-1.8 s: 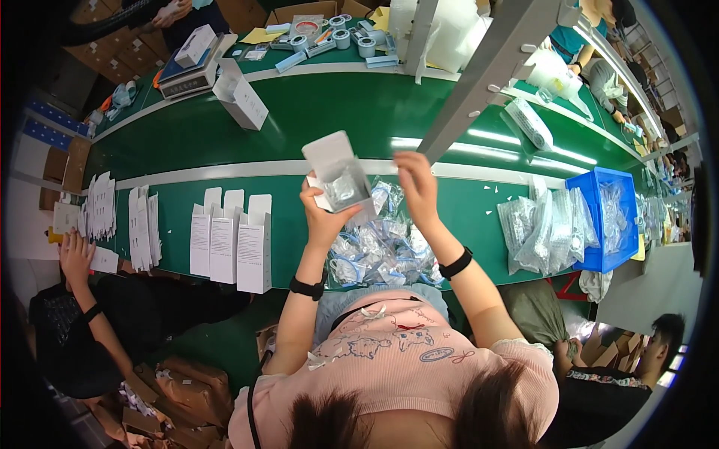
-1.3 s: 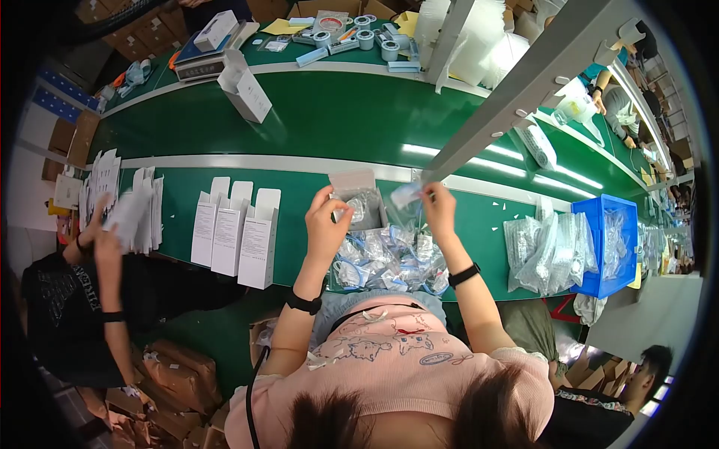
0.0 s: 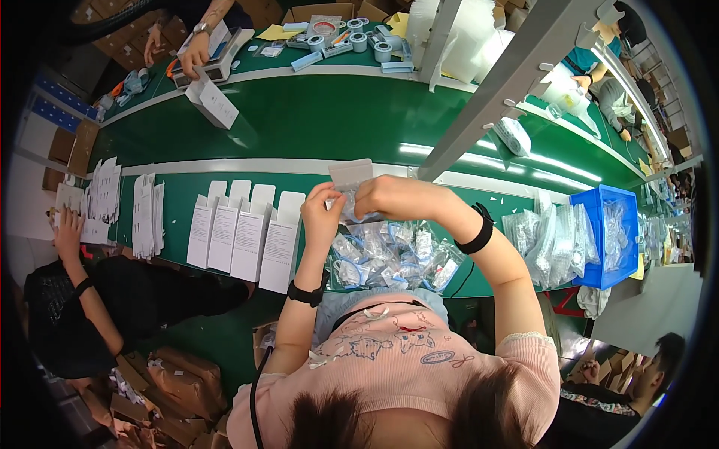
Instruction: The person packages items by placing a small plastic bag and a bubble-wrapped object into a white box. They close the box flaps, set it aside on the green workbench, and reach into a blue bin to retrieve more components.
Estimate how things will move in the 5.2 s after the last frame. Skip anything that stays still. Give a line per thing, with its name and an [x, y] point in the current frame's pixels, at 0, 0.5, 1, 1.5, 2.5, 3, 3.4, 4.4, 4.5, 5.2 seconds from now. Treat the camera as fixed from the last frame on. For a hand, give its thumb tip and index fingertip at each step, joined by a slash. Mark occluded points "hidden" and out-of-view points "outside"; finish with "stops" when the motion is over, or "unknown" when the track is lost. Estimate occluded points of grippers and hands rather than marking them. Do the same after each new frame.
white cardboard box: [352, 189] [353, 185] [348, 181] [366, 87] [304, 95] [304, 95] [304, 95] hidden hidden hidden
white cardboard box: [280, 247] [280, 247] [283, 236] [335, 225] [379, 152] [401, 192] [383, 183] [366, 182] [364, 180] [376, 129]
white cardboard box: [250, 238] [250, 238] [250, 238] [250, 238] [250, 238] [250, 238] [250, 238] [250, 238] [250, 238] [280, 223]
bubble-wrapped item: [511, 136] [511, 136] [511, 136] [511, 136] [488, 149] [460, 163] [381, 190] hidden hidden hidden
small plastic accessory bag: [353, 205] [346, 200] [352, 184] [369, 78] [298, 84] [298, 84] [298, 84] hidden hidden hidden
small plastic accessory bag: hidden hidden hidden hidden hidden hidden [413, 232] [364, 193] [366, 191] [362, 150]
left hand: [341, 198]/[337, 196] [344, 195]/[341, 192] [299, 251]/[292, 220] [327, 234]/[309, 206] [374, 214]/[349, 187] [401, 211]/[376, 190] [378, 212]/[348, 184] [358, 184]/[352, 184] [352, 180]/[349, 182] [282, 253]/[269, 219]
right hand: [380, 214]/[363, 212] [372, 229]/[367, 217] [355, 219]/[371, 168] [356, 118]/[382, 83] [497, 152]/[503, 140] [428, 172]/[464, 158] [410, 220]/[418, 209] [377, 207]/[369, 195] [383, 209]/[377, 196] [362, 181]/[374, 137]

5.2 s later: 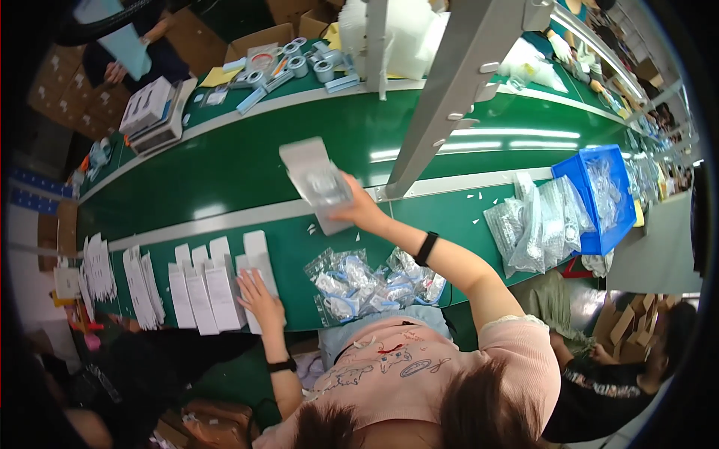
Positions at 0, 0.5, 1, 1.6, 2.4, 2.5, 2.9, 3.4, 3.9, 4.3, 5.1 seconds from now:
white cardboard box: [318, 185] [352, 110] [352, 110] [352, 110] hidden hidden hidden hidden hidden hidden hidden
white cardboard box: [261, 281] [286, 286] [297, 256] [358, 216] [362, 217] [350, 224] [362, 223] [363, 238] [350, 238] [323, 170] [281, 129]
white cardboard box: [202, 296] [202, 296] [202, 296] [202, 296] [202, 296] [202, 296] [202, 296] [202, 296] [202, 296] [202, 296] [255, 270]
bubble-wrapped item: hidden hidden [541, 221] [521, 220] [489, 215] [398, 201] [366, 227] [359, 228] hidden hidden hidden
small plastic accessory bag: [324, 186] [321, 105] hidden hidden hidden hidden hidden hidden hidden hidden hidden
small plastic accessory bag: hidden hidden hidden hidden hidden hidden hidden [414, 252] [359, 235] [358, 172] hidden
left hand: [275, 298]/[254, 271] [288, 283]/[267, 260] [308, 277]/[269, 241] [364, 240]/[337, 219] [374, 237]/[339, 220] [372, 238]/[335, 222] [374, 240]/[336, 220] [357, 238]/[350, 232] [345, 220]/[339, 223] [207, 266]/[186, 263] [263, 298]/[256, 285]
right hand: [332, 217]/[333, 169] [327, 169]/[343, 140] [547, 201]/[560, 199] [531, 224]/[544, 188] [511, 193]/[541, 167] [403, 192]/[450, 164] [372, 228]/[365, 208] [415, 256]/[412, 237] [377, 250]/[367, 228] [350, 198]/[359, 160] [393, 263]/[393, 237]

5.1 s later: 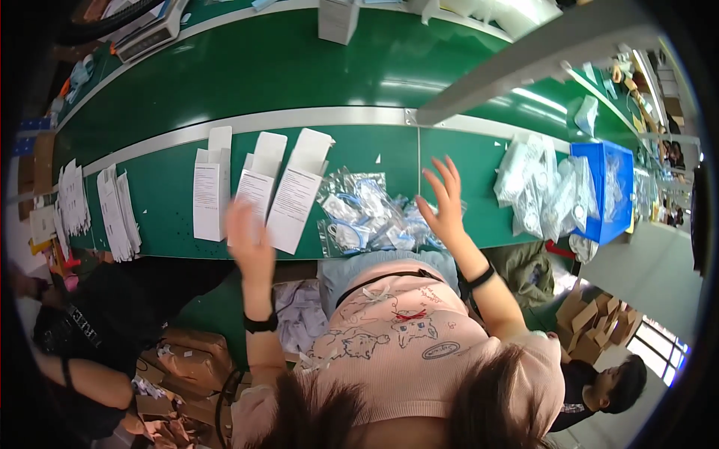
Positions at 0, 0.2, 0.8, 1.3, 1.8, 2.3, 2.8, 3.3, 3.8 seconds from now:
white cardboard box: [297, 193] [297, 193] [297, 193] [405, 187] [437, 180] [460, 176] [445, 199] [470, 211] [456, 194]
bubble-wrapped item: [513, 168] [513, 168] [513, 168] [513, 168] [503, 172] [529, 184] [494, 190] [460, 215] [449, 194]
small plastic accessory bag: hidden hidden hidden [508, 192] [508, 192] [508, 192] [508, 192] [508, 192] [528, 203]
pile of small plastic bags: [376, 216] [390, 213] [414, 177] [428, 179] stops
left hand: [264, 221]/[257, 204] [362, 243]/[372, 220] [364, 192]/[357, 148] [427, 236]/[421, 199] [436, 216]/[437, 163] [455, 213]/[446, 182] [446, 220]/[439, 188] [454, 236]/[451, 199] [442, 198]/[437, 192]
right hand: [419, 195]/[425, 167] [434, 251]/[442, 223] [445, 199]/[451, 178] [411, 216]/[423, 163] [501, 149]/[518, 143] [566, 184]/[569, 167] [496, 207]/[512, 179] [468, 185]/[482, 166] [518, 196]/[529, 194]

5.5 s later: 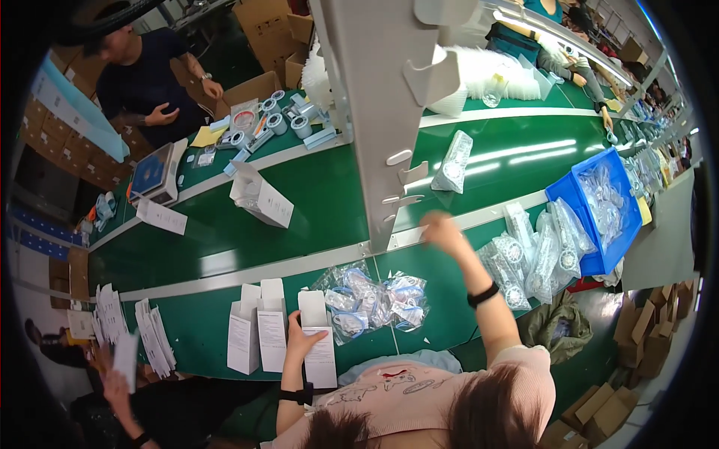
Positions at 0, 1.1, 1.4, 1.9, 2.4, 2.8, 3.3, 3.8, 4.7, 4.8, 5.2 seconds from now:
white cardboard box: [318, 342] [340, 345] [340, 367] [371, 386] [381, 389] [381, 384] [357, 369] [277, 206] [262, 261] stops
white cardboard box: [272, 331] [272, 331] [272, 331] [272, 331] [272, 331] [272, 331] [272, 331] [314, 332] [367, 318] [370, 314] [342, 332]
bubble-wrapped item: [504, 269] [401, 263] [361, 310] [373, 342] [383, 328] hidden hidden hidden hidden hidden hidden
bubble-wrapped item: hidden [501, 283] [501, 283] [501, 283] [501, 283] [501, 283] [501, 283] [501, 283] [460, 291] [447, 296] [362, 344]
small plastic accessory bag: hidden hidden hidden [409, 302] [442, 293] [373, 337] [378, 319] hidden hidden hidden hidden
left hand: [326, 334]/[300, 311] [385, 327]/[351, 311] [378, 335]/[336, 329] [387, 364]/[354, 357] [381, 345]/[370, 341] [375, 333]/[368, 326] [338, 331]/[313, 314] [324, 359]/[299, 337] [370, 340]/[348, 311] [377, 339]/[351, 316] [367, 342]/[329, 334]
right hand: [420, 236]/[420, 225] [403, 301]/[422, 253] [364, 335]/[359, 314] [412, 308]/[414, 289] [439, 304]/[445, 289] [396, 353]/[389, 344] [381, 344]/[386, 290] [285, 204]/[306, 167] [463, 285]/[474, 254] [449, 290]/[469, 245] [382, 333]/[381, 314]

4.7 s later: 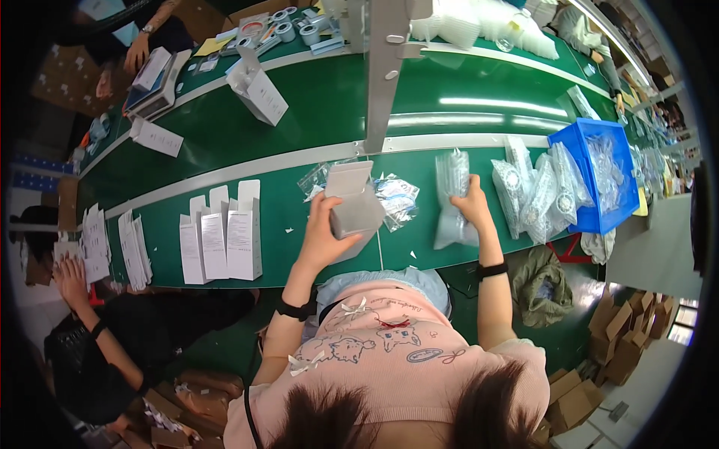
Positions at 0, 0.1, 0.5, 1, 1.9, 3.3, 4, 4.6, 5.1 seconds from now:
white cardboard box: [354, 208] [357, 205] [326, 223] [357, 231] [380, 245] [303, 105] [268, 93] stops
white cardboard box: [244, 236] [244, 236] [244, 236] [244, 236] [244, 236] [257, 228] [295, 245] [362, 214] [379, 202]
bubble-wrapped item: [454, 199] [443, 185] [347, 192] [376, 192] [379, 250] hidden hidden hidden hidden
bubble-wrapped item: [508, 196] [508, 196] [508, 196] [508, 196] [508, 196] [508, 196] [508, 196] [496, 183] [463, 205]
small plastic accessory bag: hidden hidden hidden hidden [396, 193] [304, 122] hidden hidden hidden
left hand: [354, 238]/[334, 198] [362, 237]/[337, 204] [350, 240]/[311, 223] [368, 251]/[337, 225] [375, 266]/[373, 248] [277, 252]/[254, 220] [294, 233]/[274, 214] [361, 246]/[347, 201] [384, 235]/[360, 208]
right hand: [457, 198]/[471, 171] [444, 187]/[468, 149] [369, 213]/[371, 180] [397, 223]/[394, 186] [407, 214]/[408, 199] [296, 148]/[326, 102] [467, 199]/[476, 186] [492, 199]/[508, 184] [478, 218]/[479, 189]

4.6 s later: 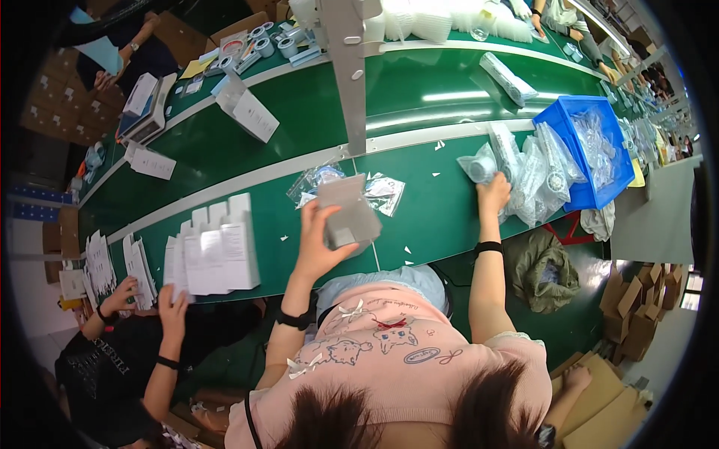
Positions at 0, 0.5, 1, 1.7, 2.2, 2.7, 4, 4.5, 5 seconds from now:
white cardboard box: [347, 213] [355, 203] [349, 224] [389, 220] [391, 213] [382, 209] [256, 77] [241, 96] [241, 96]
white cardboard box: [238, 247] [238, 247] [238, 247] [238, 247] [238, 247] [238, 247] [271, 242] [281, 245] [280, 231]
bubble-wrapped item: [483, 171] [444, 194] [378, 218] [386, 224] hidden hidden hidden hidden hidden
bubble-wrapped item: [508, 80] [508, 80] [508, 80] [508, 80] [508, 80] [508, 80] [508, 80] [508, 80] [399, 119]
small plastic accessory bag: [385, 193] [385, 193] [398, 184] [410, 176] [392, 219] [388, 210] [272, 89] [251, 110] hidden
left hand: [352, 246]/[333, 203] [373, 233]/[346, 209] [382, 242]/[351, 223] [395, 246]/[375, 220] [382, 217]/[373, 214] [382, 210]/[375, 209] [292, 252]/[278, 226] [291, 243]/[268, 220] [291, 239]/[259, 215]
right hand: [481, 188]/[496, 171] [463, 206]/[462, 177] [368, 202]/[378, 192] [415, 185]/[420, 176] [415, 237]/[408, 227] [396, 238]/[395, 223] [263, 102]/[284, 75] [374, 174]/[374, 174] [390, 100]/[388, 72]

